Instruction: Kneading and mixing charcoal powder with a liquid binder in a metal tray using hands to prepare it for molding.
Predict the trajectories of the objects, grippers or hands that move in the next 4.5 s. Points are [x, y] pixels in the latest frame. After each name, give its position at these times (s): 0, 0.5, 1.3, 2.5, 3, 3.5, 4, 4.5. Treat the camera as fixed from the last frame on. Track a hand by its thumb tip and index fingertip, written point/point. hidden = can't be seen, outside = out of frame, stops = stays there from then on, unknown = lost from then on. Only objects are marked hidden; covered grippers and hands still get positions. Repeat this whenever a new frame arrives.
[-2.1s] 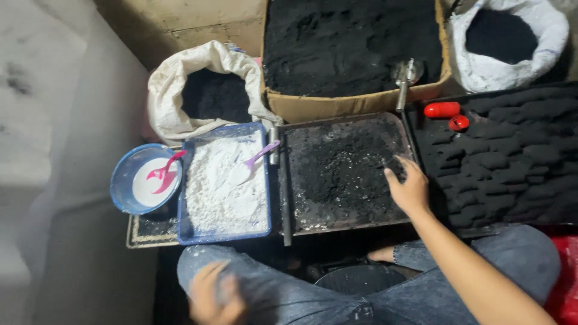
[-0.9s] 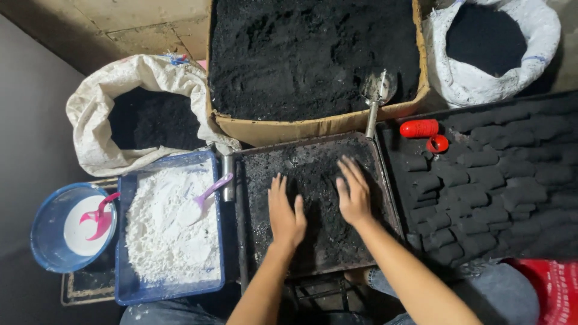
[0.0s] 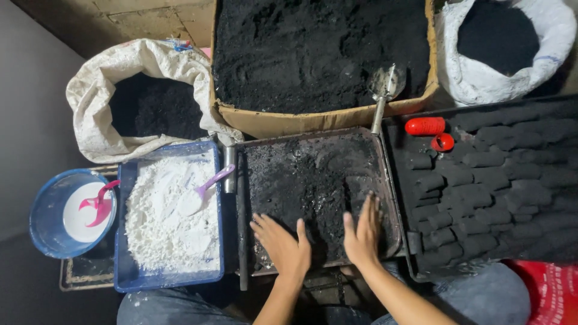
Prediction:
left hand: [299, 220]/[261, 217] [298, 208]/[290, 185] [313, 261]/[304, 191] [317, 202]/[303, 181] [298, 199]/[277, 185] [316, 175]/[298, 154] [306, 201]/[292, 180] [310, 196]/[294, 174]
right hand: [345, 216]/[369, 197] [332, 197]/[337, 170] [338, 253]/[325, 190] [311, 194]/[310, 169] [297, 180]/[294, 161] [321, 177]/[319, 160] [322, 188]/[319, 169] [318, 192]/[313, 174]

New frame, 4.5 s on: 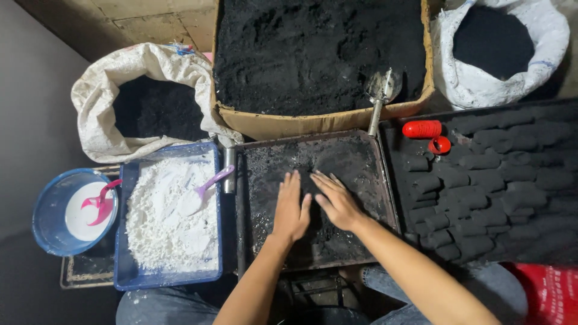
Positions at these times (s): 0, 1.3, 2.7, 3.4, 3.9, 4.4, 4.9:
damp black charcoal mixture: [315, 208] [311, 212] [313, 195] [314, 197] [319, 197] [309, 203] [316, 203]
left hand: [309, 196]/[293, 175] [300, 221]/[287, 202] [312, 184]/[307, 184] [303, 200]/[303, 180] [318, 174]/[307, 157] [297, 214]/[292, 192] [315, 245]/[298, 179]
right hand: [317, 193]/[312, 175] [303, 218]/[301, 194] [317, 183]/[319, 190] [326, 192]/[321, 178] [327, 198]/[324, 187] [323, 201]/[317, 181] [327, 241]/[331, 179]

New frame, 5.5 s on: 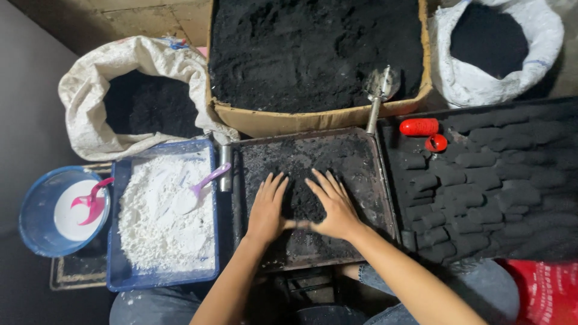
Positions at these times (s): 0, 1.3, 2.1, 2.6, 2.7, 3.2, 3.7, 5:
damp black charcoal mixture: [303, 199] [312, 197] [303, 203] [313, 198] [312, 199] [306, 206] [317, 204] [317, 200]
left hand: [301, 232]/[288, 181] [309, 192]/[305, 175] [277, 190]/[279, 186] [310, 201]/[303, 178] [304, 192]/[303, 173] [293, 198]/[289, 189] [330, 249]/[301, 188] [320, 193]/[304, 174]
right hand: [306, 230]/[307, 182] [315, 187]/[308, 177] [315, 215]/[312, 203] [312, 255]/[311, 196] [304, 248]/[306, 194] [317, 214]/[314, 207] [337, 243]/[323, 186] [324, 197]/[316, 175]

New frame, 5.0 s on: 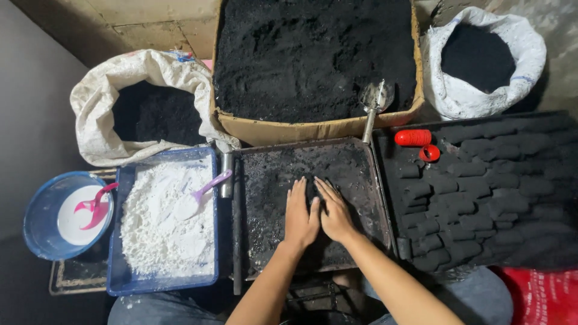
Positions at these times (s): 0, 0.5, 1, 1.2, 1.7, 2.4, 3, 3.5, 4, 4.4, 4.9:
left hand: [317, 199]/[302, 181] [312, 205]/[301, 186] [307, 201]/[294, 183] [311, 198]/[299, 181] [304, 183]/[284, 169] [296, 213]/[274, 197] [284, 204]/[289, 187] [263, 183]/[300, 171] [250, 201]/[282, 186] [263, 203]/[294, 190] [305, 221]/[291, 197]
right hand: [321, 204]/[314, 182] [318, 200]/[319, 185] [329, 189]/[322, 190] [325, 183]/[320, 169] [318, 192]/[317, 183] [338, 205]/[350, 186] [337, 213]/[336, 198] [324, 235]/[316, 222] [312, 257]/[330, 204] [318, 237]/[316, 232] [317, 252]/[325, 201]

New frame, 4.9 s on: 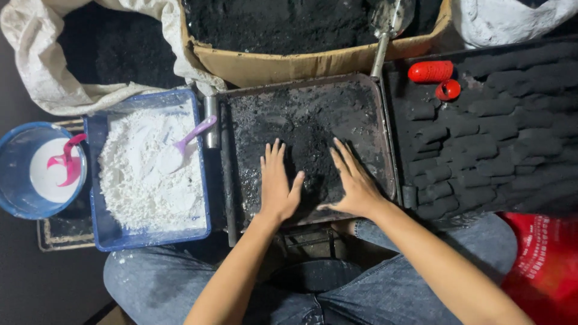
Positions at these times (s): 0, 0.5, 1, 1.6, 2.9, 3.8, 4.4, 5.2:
damp black charcoal mixture: [313, 167] [302, 160] [302, 164] [297, 163] [299, 158] [305, 161] [308, 169] [312, 159]
left hand: [301, 172]/[285, 146] [299, 165]/[285, 139] [307, 166]/[289, 138] [289, 159]/[280, 139] [302, 160]/[287, 137] [303, 148]/[287, 127] [319, 208]/[297, 142] [325, 184]/[307, 133]
right hand: [316, 204]/[324, 150] [309, 157]/[302, 141] [301, 154]/[304, 151] [299, 144]/[292, 137] [308, 137]/[300, 125] [312, 143]/[305, 129] [306, 167]/[306, 135] [322, 134]/[313, 136]

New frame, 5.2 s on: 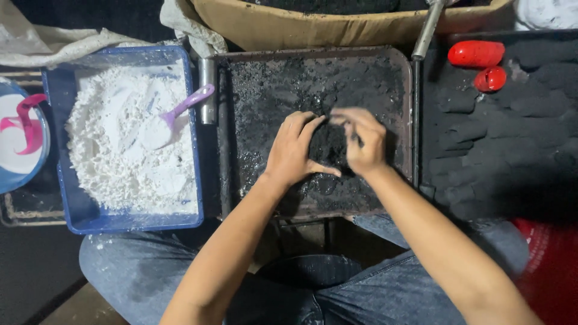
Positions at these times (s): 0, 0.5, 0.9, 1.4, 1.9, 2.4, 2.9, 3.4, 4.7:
left hand: [338, 177]/[324, 115] [328, 132]/[315, 107] [326, 137]/[323, 112] [325, 154]/[318, 109] [315, 186]/[314, 116] [332, 161]/[305, 122] [322, 124]/[320, 113] [313, 112]/[312, 131] [297, 150]/[276, 120]
right hand: [345, 120]/[331, 120] [330, 137]/[320, 123] [303, 193]/[321, 126] [335, 198]/[325, 132] [325, 167]/[320, 126] [344, 136]/[334, 117] [330, 130]/[320, 122] [339, 114]/[342, 135] [347, 135]/[336, 117]

